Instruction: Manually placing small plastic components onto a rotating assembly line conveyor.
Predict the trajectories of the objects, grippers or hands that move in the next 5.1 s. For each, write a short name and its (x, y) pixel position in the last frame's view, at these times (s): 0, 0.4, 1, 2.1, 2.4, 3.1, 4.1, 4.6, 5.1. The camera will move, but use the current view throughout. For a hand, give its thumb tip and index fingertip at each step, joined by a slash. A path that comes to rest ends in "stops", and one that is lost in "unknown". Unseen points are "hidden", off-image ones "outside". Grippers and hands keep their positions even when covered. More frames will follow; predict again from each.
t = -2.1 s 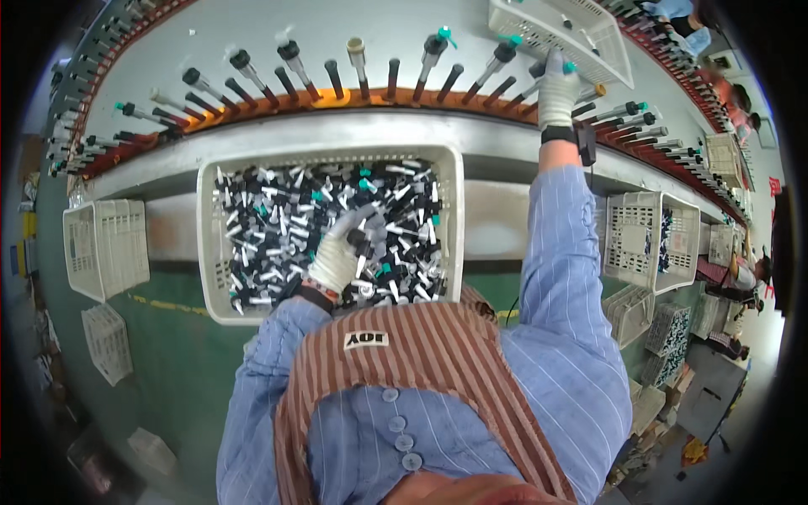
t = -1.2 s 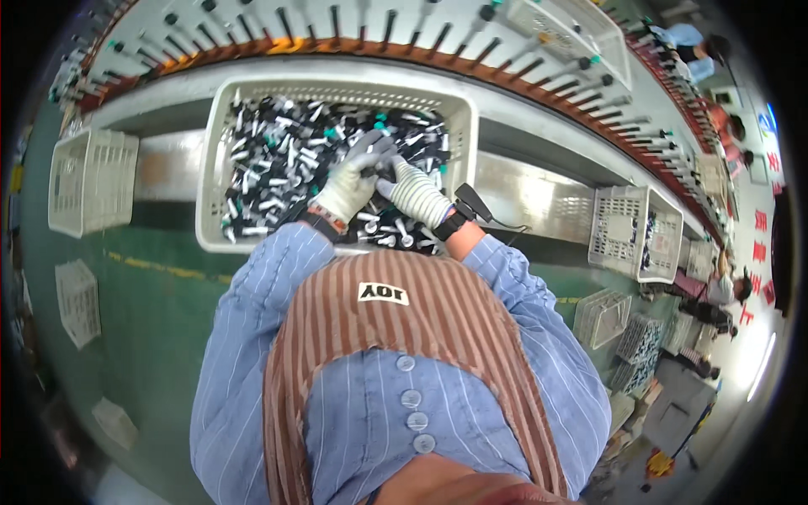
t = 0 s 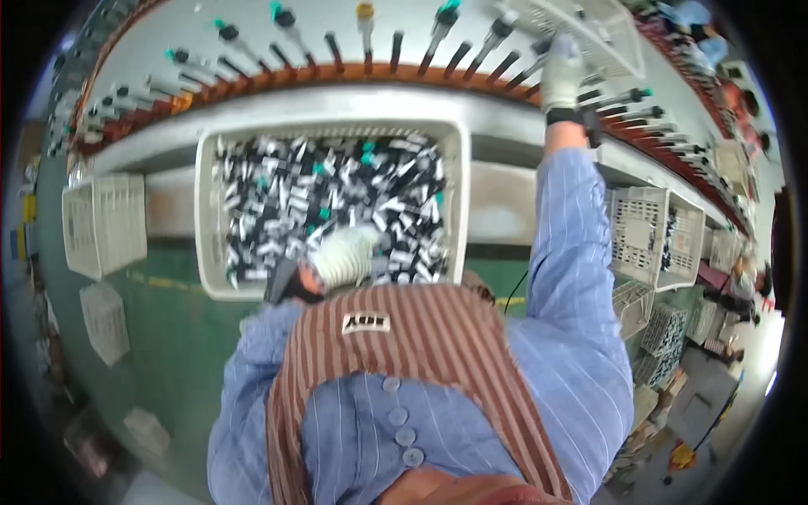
black pump head with white nozzle: (545, 44) (489, 20) hidden hidden hidden hidden hidden hidden hidden
black pump head with white nozzle: hidden hidden (356, 185) (378, 192) (476, 105) (472, 8) hidden hidden hidden
black pump head with green nozzle: hidden hidden hidden (384, 213) (373, 205) (379, 196) (570, 85) (556, 15) hidden
left hand: (384, 258)/(383, 244) (381, 225)/(375, 194) (380, 201)/(378, 196) (383, 198)/(385, 193) (375, 194)/(383, 176) (355, 176)/(378, 180) (364, 187)/(383, 189) (340, 174)/(350, 168) (402, 197)/(417, 171)
right hand: (562, 34)/(555, 36) outside/(490, 16) (412, 168)/(406, 164) (402, 204)/(393, 185) (476, 111)/(475, 114) outside/(464, 2) (596, 78)/(571, 69) outside/(528, 4) outside

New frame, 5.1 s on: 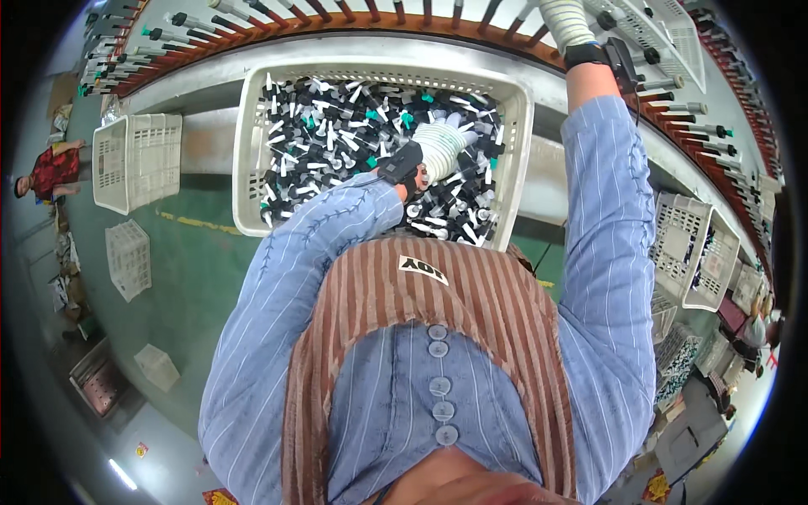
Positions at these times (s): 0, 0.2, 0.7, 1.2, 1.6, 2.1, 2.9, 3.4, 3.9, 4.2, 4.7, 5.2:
black pump head with white nozzle: hidden (450, 143) (431, 141) (634, 33) outside hidden hidden hidden hidden hidden hidden hidden
black pump head with white nozzle: hidden hidden hidden hidden (417, 159) (407, 163) (643, 68) (592, 10) outside hidden hidden hidden
black pump head with white nozzle: hidden hidden hidden hidden hidden hidden hidden hidden (422, 157) (424, 147) (584, 66) (609, 25)
left hand: (451, 160)/(469, 137) (449, 163)/(454, 137) (440, 173)/(448, 159) (428, 152)/(436, 144) (416, 135)/(436, 115) (402, 135)/(421, 142) (424, 145)/(436, 144) (425, 142)/(442, 145) (415, 129)/(433, 132) (384, 109)/(425, 110) (389, 122)/(421, 119) (383, 121)/(411, 117)
right hand: outside (519, 12)/outside (435, 139)/(424, 139) (652, 32)/(635, 28) outside (427, 170)/(416, 154) (671, 74)/(636, 60) (608, 2)/(591, 10) outside (458, 91)/(459, 83) (584, 55)/(575, 64) (616, 13)/(611, 21)

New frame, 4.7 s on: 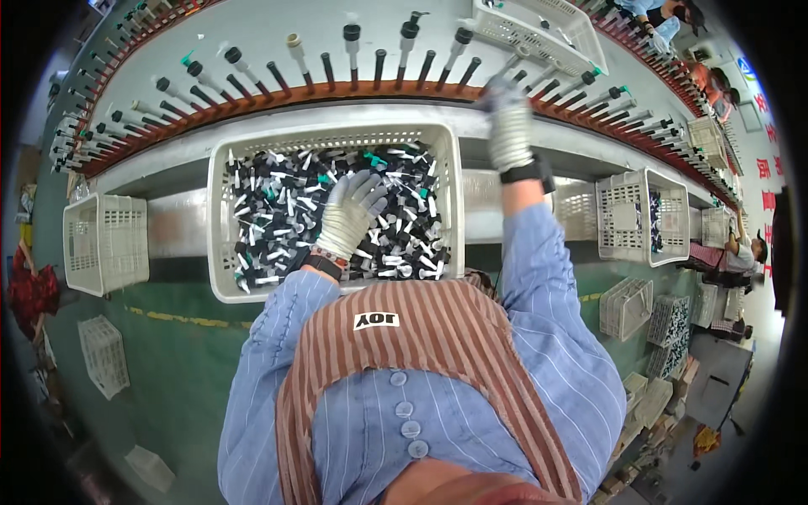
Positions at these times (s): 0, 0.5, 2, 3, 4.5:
black pump head with white nozzle: (497, 93) (516, 54) hidden hidden hidden
left hand: (345, 177)/(371, 173) (339, 177)/(362, 172) (367, 202)/(373, 201) (356, 174)/(368, 177) (288, 168)/(259, 155)
right hand: (496, 84)/(490, 95) (520, 41)/(517, 49) (557, 56)/(531, 58) (415, 130)/(412, 132) (457, 25)/(452, 44)

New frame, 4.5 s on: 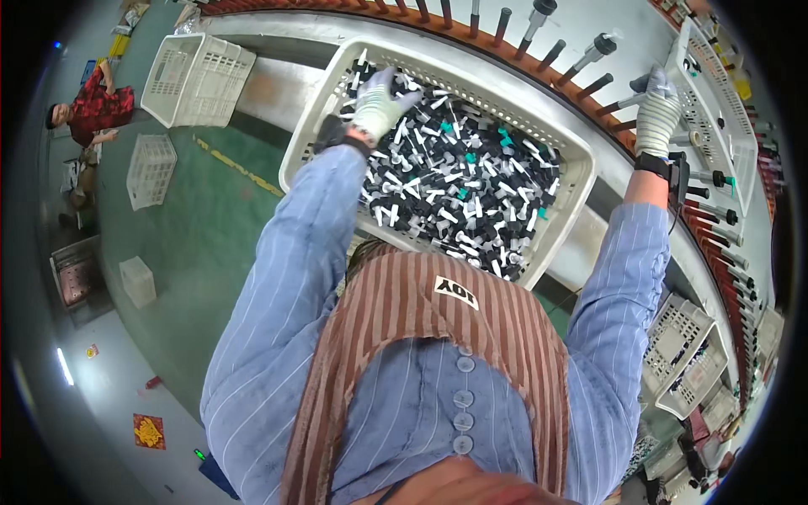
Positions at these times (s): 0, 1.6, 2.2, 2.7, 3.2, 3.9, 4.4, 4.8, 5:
white plastic basket of pump heads: (442, 170) (441, 152) (446, 167) stops
black pump head with clear nozzle: hidden hidden hidden (640, 58) (580, 30) hidden hidden hidden hidden
black pump head with clear nozzle: hidden hidden hidden hidden hidden hidden (483, 139) (632, 60) (597, 35)
left hand: (416, 96)/(391, 68) (371, 71)/(358, 65) (356, 68)/(343, 60) (353, 71)/(339, 62) (353, 71)/(345, 66) (352, 70)/(343, 63) (353, 64)/(342, 68) (358, 65)/(343, 65) (374, 49)/(358, 53)
right hand: (654, 69)/(638, 81) (455, 181)/(465, 154) (513, 175)/(525, 171) (668, 54)/(638, 58) (582, 5)/(574, 29) (481, 129)/(479, 123) (486, 142)/(490, 139) (648, 50)/(623, 54) (604, 11)/(591, 36)

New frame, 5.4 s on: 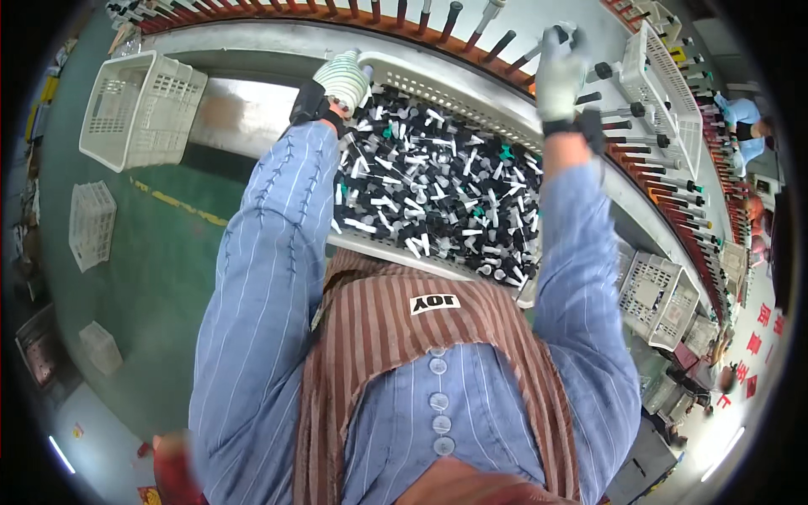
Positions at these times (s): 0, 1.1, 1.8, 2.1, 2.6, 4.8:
black pump head with clear nozzle: hidden (461, 132) (549, 118) (596, 196) (651, 131) hidden
left hand: (369, 67)/(357, 53) (421, 86)/(414, 65) (407, 86)/(407, 65) (407, 86)/(407, 65) stops
right hand: (552, 34)/(554, 36) (466, 131)/(466, 127) (588, 113)/(561, 117) (624, 198)/(603, 196) (680, 142)/(657, 126) (621, 81)/(608, 83)

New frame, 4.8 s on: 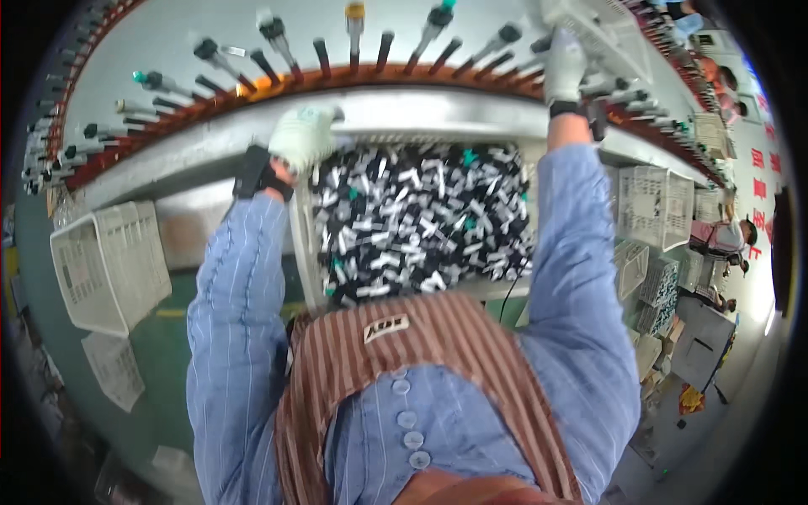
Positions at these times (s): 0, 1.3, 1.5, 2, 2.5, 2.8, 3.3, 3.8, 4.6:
black pump head with clear nozzle: hidden (500, 132) (597, 100) (544, 42) hidden hidden hidden hidden hidden
black pump head with clear nozzle: hidden hidden hidden hidden hidden hidden (434, 166) (571, 45) hidden
left hand: (346, 141)/(332, 124) (348, 135)/(336, 114) (346, 138)/(335, 116) (348, 139)/(333, 120) (341, 132)/(326, 105) (351, 129)/(339, 99) (350, 135)/(338, 110) (347, 141)/(334, 123) (351, 136)/(333, 116)
right hand: (547, 31)/(534, 36) (501, 136)/(498, 133) (620, 98)/(601, 89) (546, 25)/(538, 36) (468, 127)/(466, 127) (419, 218)/(419, 203) (440, 163)/(437, 159) (608, 40)/(576, 33) outside/(458, 12)

